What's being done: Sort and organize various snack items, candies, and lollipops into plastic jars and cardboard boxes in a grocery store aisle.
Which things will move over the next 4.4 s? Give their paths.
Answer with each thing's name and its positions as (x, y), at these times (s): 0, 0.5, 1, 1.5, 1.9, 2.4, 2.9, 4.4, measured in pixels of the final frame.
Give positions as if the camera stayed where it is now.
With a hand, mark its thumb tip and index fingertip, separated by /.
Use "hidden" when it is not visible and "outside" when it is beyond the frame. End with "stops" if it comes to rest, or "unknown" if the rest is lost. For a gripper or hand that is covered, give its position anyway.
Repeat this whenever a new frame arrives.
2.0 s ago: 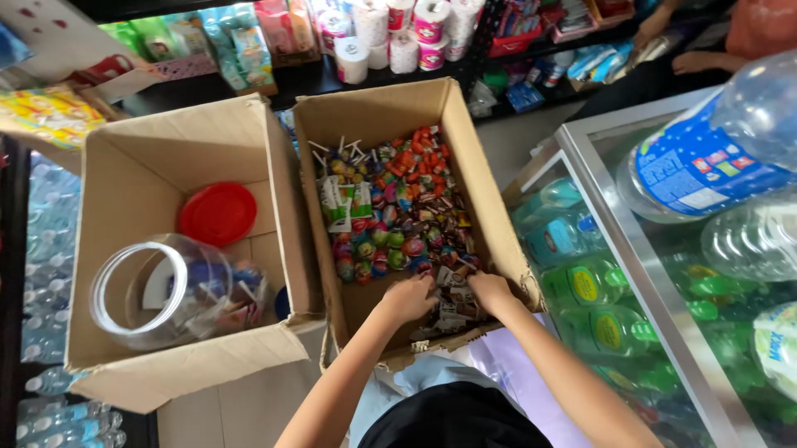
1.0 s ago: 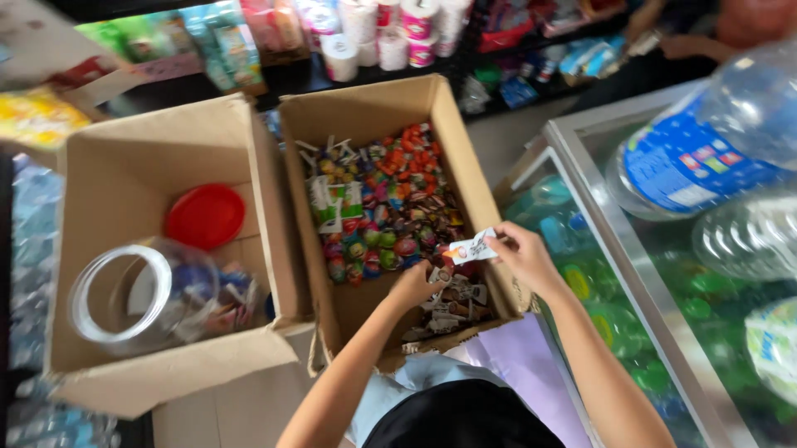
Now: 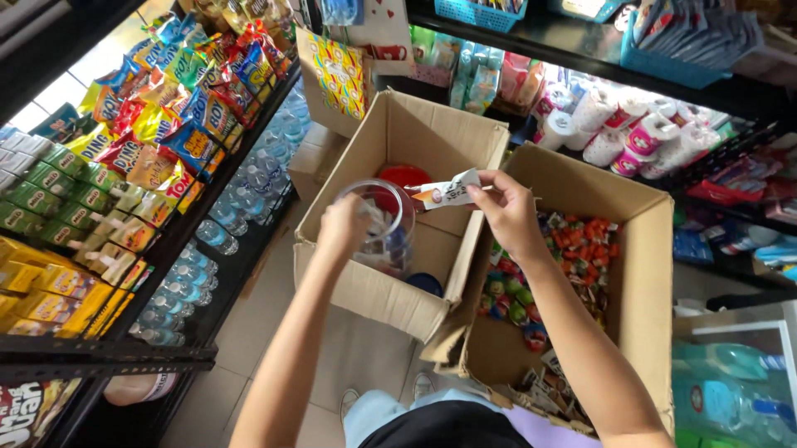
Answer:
white snack packet: (445, 192) (385, 205) hidden hidden hidden hidden hidden hidden
white snack packet: hidden hidden hidden hidden hidden hidden (597, 369) (481, 206)
left hand: (368, 216)/(359, 199) (330, 217)/(329, 208) (331, 233)/(334, 220) (486, 283)/(491, 273) (541, 369)/(537, 350) (522, 393)/(524, 389) (536, 385)/(540, 373) (356, 192)/(350, 197)
right hand: (472, 189)/(465, 180) (389, 190)/(379, 183) (380, 208)/(377, 197) (531, 285)/(527, 274) (562, 381)/(556, 348) (566, 376)/(550, 358) (608, 366)/(607, 362) (515, 198)/(507, 193)

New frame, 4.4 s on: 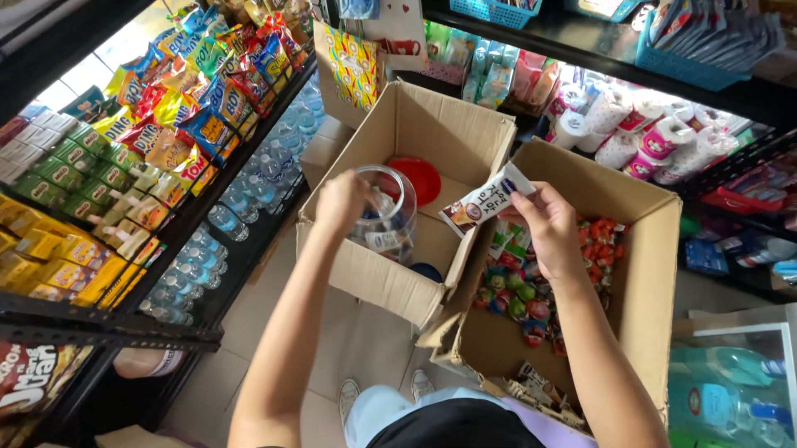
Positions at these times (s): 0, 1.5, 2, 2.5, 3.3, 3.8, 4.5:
white snack packet: hidden hidden hidden hidden hidden (529, 383) (560, 309)
white snack packet: hidden hidden hidden hidden hidden (507, 402) (528, 316)
left hand: (365, 184)/(359, 189) (415, 194)/(420, 183) (437, 210)/(441, 200) (458, 220)/(464, 208) (521, 349)/(521, 343) (494, 399)/(496, 391) (514, 313)/(507, 304)

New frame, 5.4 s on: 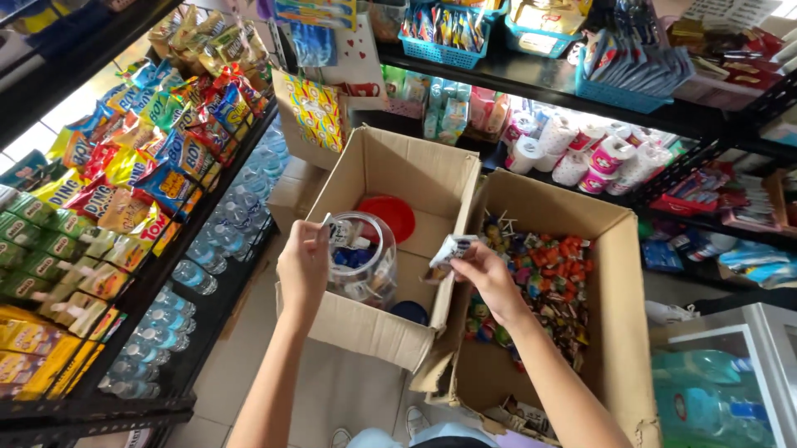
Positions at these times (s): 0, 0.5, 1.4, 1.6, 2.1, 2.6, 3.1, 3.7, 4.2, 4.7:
white snack packet: (448, 254) (387, 206) hidden hidden hidden hidden hidden hidden hidden hidden
white snack packet: hidden hidden hidden hidden hidden (520, 436) (534, 341) (478, 262) (380, 218) hidden
white snack packet: hidden hidden hidden hidden (511, 427) (508, 407) (512, 310) (345, 232) hidden hidden
left hand: (327, 229)/(320, 233) (326, 244)/(325, 230) (488, 319)/(494, 313) (523, 362)/(524, 353) (498, 419)/(507, 403) (495, 402)/(497, 391) (492, 319)/(492, 308) (335, 235)/(321, 226) (326, 246)/(323, 233) (362, 274)/(364, 259)
right hand: (456, 261)/(454, 260) (394, 217)/(396, 201) (524, 358)/(523, 350) (530, 417)/(526, 409) (537, 438)/(533, 424) (542, 441)/(539, 439) (541, 349)/(536, 341) (490, 269)/(483, 255) (396, 224)/(390, 209) (452, 254)/(446, 245)

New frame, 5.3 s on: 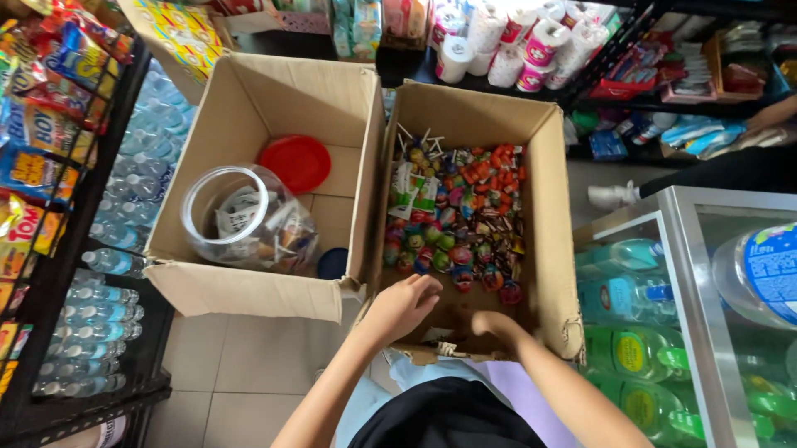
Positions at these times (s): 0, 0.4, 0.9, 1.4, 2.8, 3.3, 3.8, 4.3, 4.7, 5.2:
white snack packet: (438, 335) (438, 336) (429, 288) (212, 245) hidden hidden hidden hidden hidden hidden
green and white snack packet: (425, 194) (425, 194) (425, 194) (425, 194) (410, 176) (418, 244) (443, 298) (468, 284) (474, 280) (467, 218)
green and white snack packet: hidden hidden hidden hidden hidden hidden hidden (402, 288) (401, 286) (414, 250)
left hand: (436, 299)/(436, 290) (440, 317)/(434, 301) (434, 293)/(422, 273) (247, 241)/(208, 222) (349, 260)/(348, 243) (364, 263)/(364, 248) (433, 271)/(434, 262) (430, 293)/(433, 281) (425, 297)/(423, 294) (397, 267)/(389, 252)
right hand: (472, 315)/(460, 308) (460, 322)/(451, 317) (438, 292)/(431, 292) (421, 252)/(408, 252) (396, 189)/(413, 173) (419, 249)/(424, 225) (454, 293)/(438, 280) (476, 292)/(473, 279) (485, 281)/(478, 282) (484, 216)/(476, 211)

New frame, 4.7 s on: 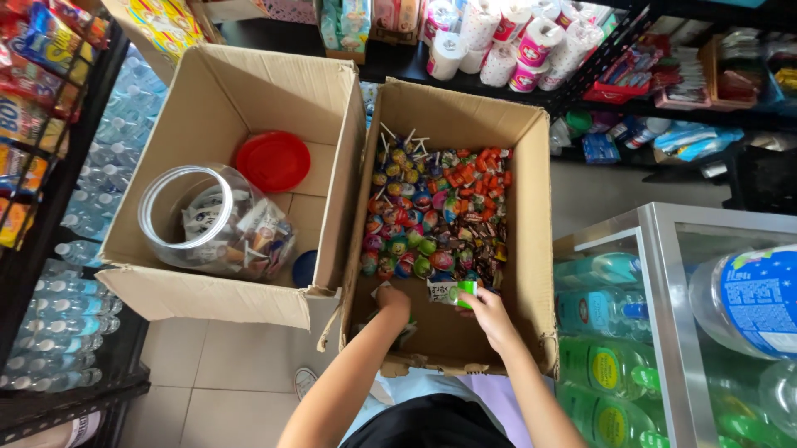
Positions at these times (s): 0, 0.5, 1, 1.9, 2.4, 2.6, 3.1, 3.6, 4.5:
green and white snack packet: (451, 292) (444, 229) (359, 225) hidden hidden hidden hidden hidden hidden
green and white snack packet: (381, 291) (379, 267) (160, 224) hidden hidden hidden hidden hidden hidden
green and white snack packet: (407, 331) (407, 331) (407, 331) (407, 331) (407, 331) (407, 331) (397, 313) (387, 295) (327, 231)
green and white snack packet: hidden (370, 336) (370, 336) (370, 336) (370, 336) (370, 336) (383, 331) (348, 313) (213, 246)
left hand: (405, 304)/(403, 300) (360, 284)/(352, 267) (146, 220)/(127, 224) (104, 246)/(104, 232) (302, 261)/(308, 247) (379, 276)/(381, 271) (400, 309)/(400, 306) (404, 305)/(403, 303) (170, 245)/(165, 238)
right hand: (462, 293)/(456, 294) (458, 230)/(451, 224) (374, 225)/(365, 219) (202, 201)/(197, 185) (391, 253)/(388, 249) (398, 293)/(396, 284) (389, 315)/(389, 309) (400, 297)/(400, 292) (400, 212)/(399, 198)

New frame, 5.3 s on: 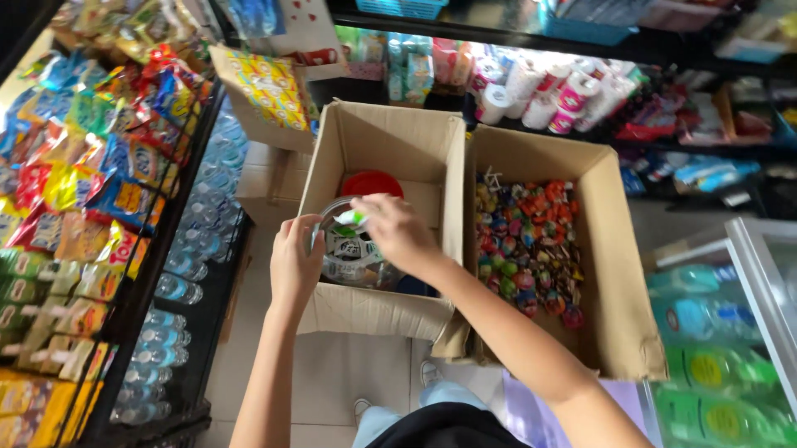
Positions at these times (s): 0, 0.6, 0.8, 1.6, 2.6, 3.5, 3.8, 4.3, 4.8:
clear plastic jar: (356, 246) (359, 232) (361, 233) (367, 251) (373, 242) (374, 249) stops
red jar lid: (372, 187) (372, 187) (372, 187) (375, 203) (380, 200) (380, 206) (379, 206) (379, 208) (366, 206)
left hand: (322, 234)/(318, 220) (350, 243)/(337, 215) (345, 243)/(332, 216) (351, 256)/(314, 226) (342, 186)/(350, 180) (336, 189)/(348, 183) (337, 187)/(349, 182) (331, 185)/(350, 183) (326, 185)/(349, 183)
right hand: (370, 222)/(359, 202) (433, 254)/(428, 246) (427, 222)/(423, 217) (386, 224)/(383, 208) (415, 188)/(411, 175) (417, 186)/(414, 180) (417, 191)/(417, 182) (400, 243)/(418, 236) (394, 228)/(415, 216)

